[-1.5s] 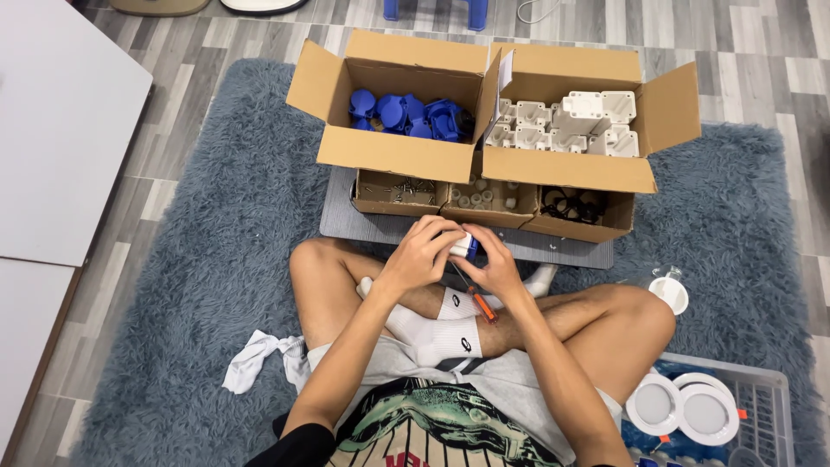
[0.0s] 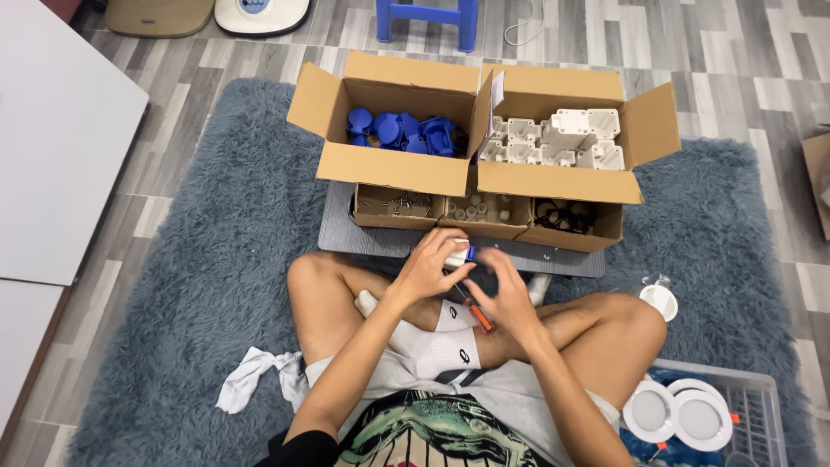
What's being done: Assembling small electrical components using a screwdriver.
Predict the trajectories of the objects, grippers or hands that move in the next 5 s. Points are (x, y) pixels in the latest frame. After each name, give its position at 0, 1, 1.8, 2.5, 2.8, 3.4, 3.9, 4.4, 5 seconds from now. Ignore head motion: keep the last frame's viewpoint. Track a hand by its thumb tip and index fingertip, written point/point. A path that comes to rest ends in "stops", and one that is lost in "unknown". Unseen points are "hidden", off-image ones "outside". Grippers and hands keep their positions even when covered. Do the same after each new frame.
orange-handled screwdriver: (472, 307) (496, 297) (549, 288) (545, 291) (542, 291) stops
right hand: (466, 282)/(477, 254) (515, 311)/(508, 300) (601, 305)/(596, 296) (589, 297)/(579, 292) (570, 307)/(573, 292) (569, 303)/(569, 292) (565, 296)/(563, 288) (566, 301)/(569, 289) (571, 293)/(567, 287)

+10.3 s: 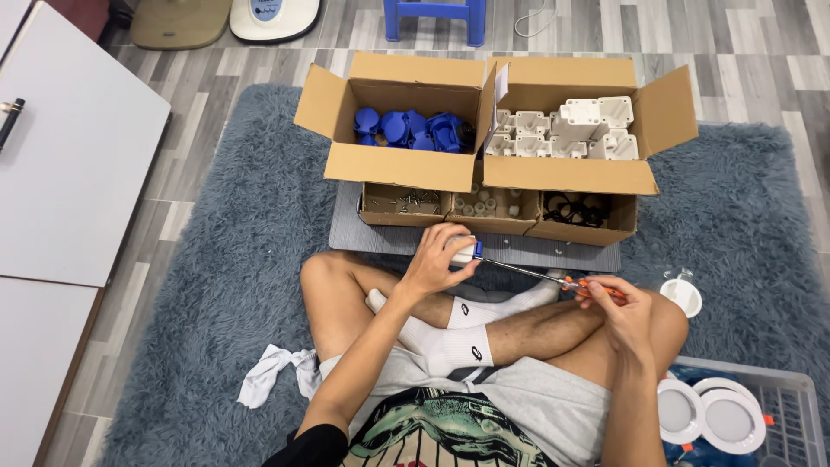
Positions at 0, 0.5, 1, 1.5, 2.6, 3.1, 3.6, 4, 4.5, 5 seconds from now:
left hand: (477, 260)/(476, 239) (460, 236)/(464, 234) (420, 214)/(419, 215) (465, 266)/(470, 231) (469, 266)/(467, 259) (469, 264)/(468, 254) stops
right hand: (590, 285)/(587, 279) (596, 282)/(590, 277) (594, 283)/(590, 276) (594, 282)/(589, 267) (588, 283)/(582, 277) (584, 283)/(578, 276) (567, 295)/(570, 285) (575, 283)/(572, 275) stops

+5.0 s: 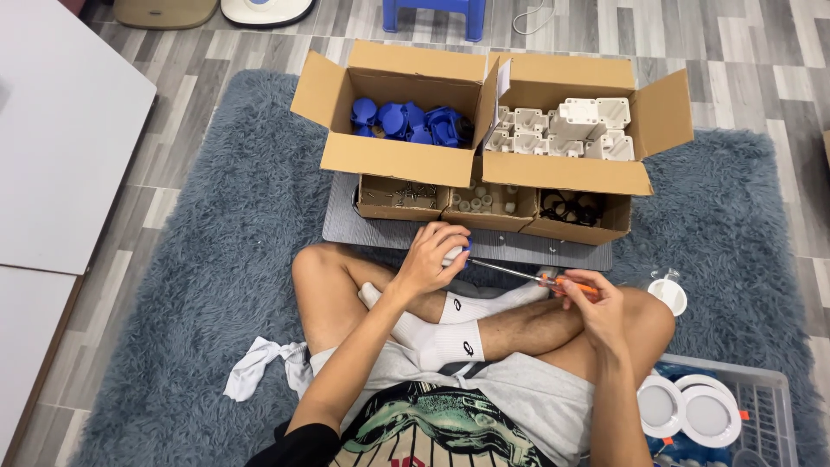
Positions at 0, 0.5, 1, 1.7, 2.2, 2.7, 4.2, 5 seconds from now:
right hand: (566, 282)/(567, 271) (567, 284)/(569, 273) (568, 284)/(570, 273) (566, 283)/(560, 276) (564, 290)/(571, 273) (565, 286)/(565, 275) (568, 282)/(563, 275) (583, 287)/(578, 281)

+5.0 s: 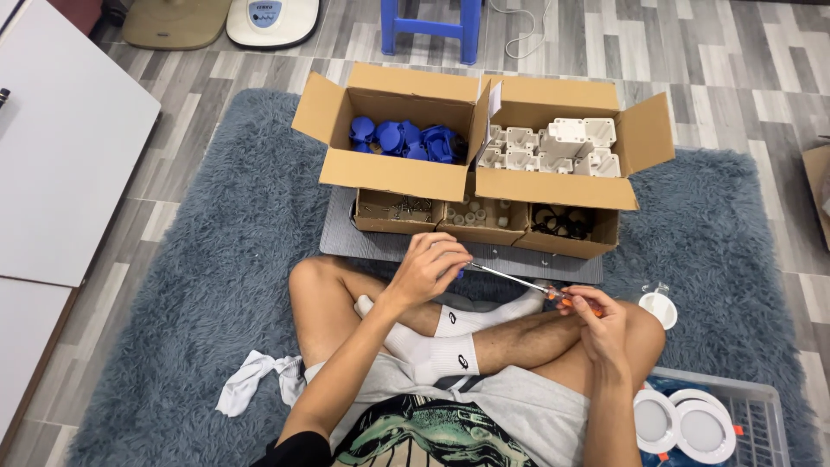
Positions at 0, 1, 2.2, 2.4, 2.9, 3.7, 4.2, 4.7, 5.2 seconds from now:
left hand: (464, 262)/(470, 258) (461, 278)/(462, 242) (459, 271)/(458, 265) stops
right hand: (575, 297)/(571, 290) (573, 298)/(569, 283) (576, 293)/(567, 285) (575, 294)/(566, 286) (572, 295)/(563, 288) (559, 300)/(558, 288) (562, 292)/(556, 285) stops

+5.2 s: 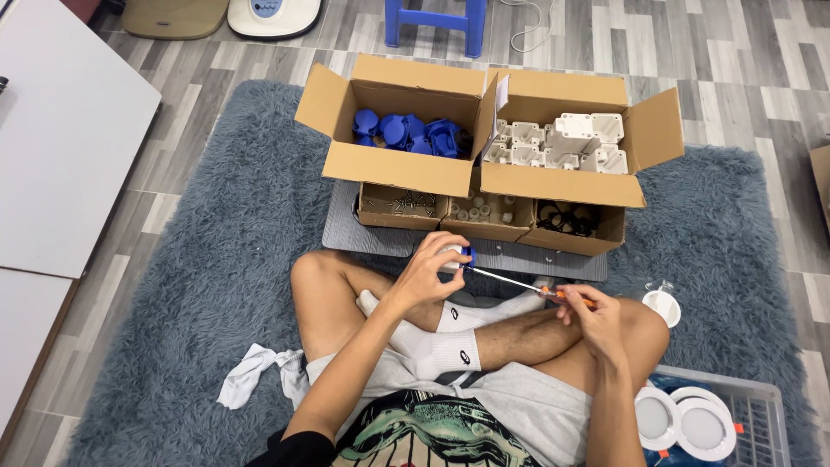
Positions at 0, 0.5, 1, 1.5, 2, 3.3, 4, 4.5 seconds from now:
left hand: (460, 271)/(467, 262) (467, 266)/(469, 257) (463, 251)/(467, 249) (421, 212)/(421, 213) (457, 263)/(456, 250) (463, 270)/(462, 263) stops
right hand: (568, 289)/(560, 288) (574, 290)/(569, 288) (579, 288)/(571, 286) (551, 295)/(545, 296) (562, 294)/(557, 288) (569, 289)/(563, 284) (566, 288)/(556, 285) (565, 286)/(556, 282)

